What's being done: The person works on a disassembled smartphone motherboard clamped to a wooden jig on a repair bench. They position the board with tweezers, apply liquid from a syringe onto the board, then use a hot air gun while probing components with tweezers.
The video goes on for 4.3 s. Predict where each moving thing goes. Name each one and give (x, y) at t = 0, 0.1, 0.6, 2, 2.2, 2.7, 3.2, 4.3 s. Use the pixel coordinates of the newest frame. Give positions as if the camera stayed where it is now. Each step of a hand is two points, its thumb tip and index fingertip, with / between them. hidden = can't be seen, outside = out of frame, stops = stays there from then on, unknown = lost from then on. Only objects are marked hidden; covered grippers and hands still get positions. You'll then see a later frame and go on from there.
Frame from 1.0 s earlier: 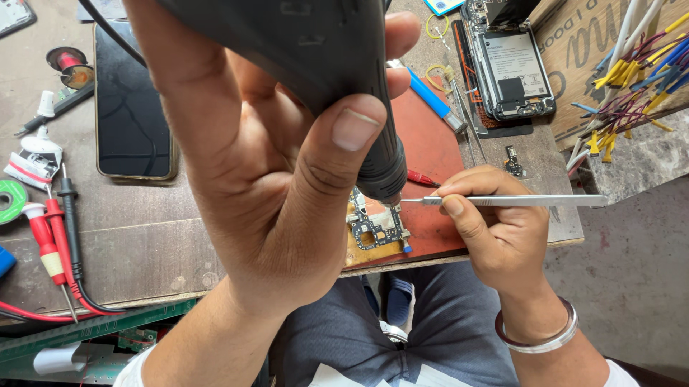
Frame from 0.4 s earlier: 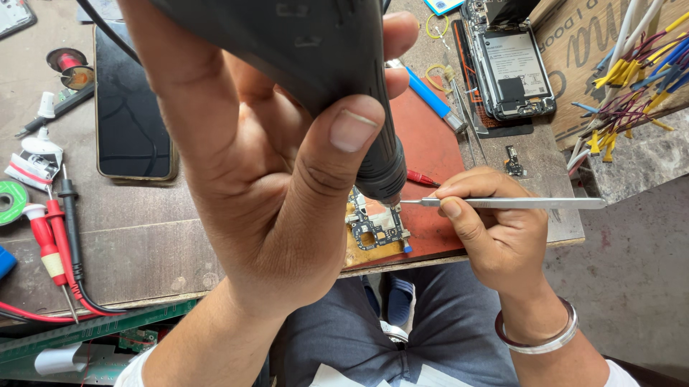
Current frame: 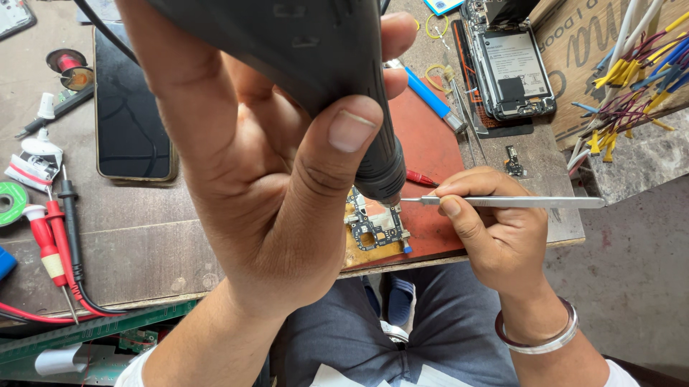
dark gray hot air gun: (323, 60) (323, 59) (322, 57) (318, 58) (317, 57) (330, 61) (342, 65) (318, 56)
left hand: (362, 105)/outside (363, 106)/outside (360, 103)/outside (358, 100)/outside (359, 102)/outside (370, 100)/outside (377, 106)/outside (365, 98)/outside

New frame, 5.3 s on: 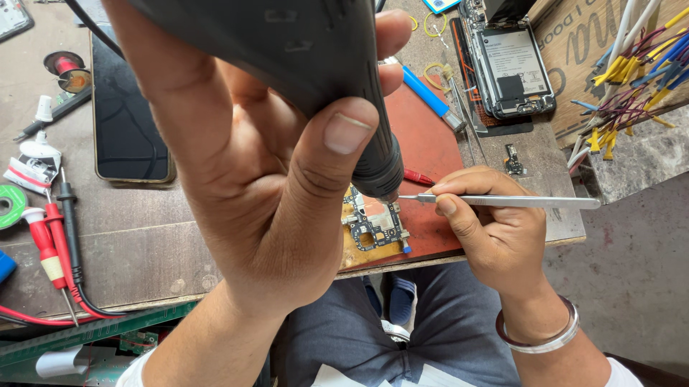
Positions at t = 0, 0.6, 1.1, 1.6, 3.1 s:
dark gray hot air gun: (318, 62) (323, 60) (330, 61) stops

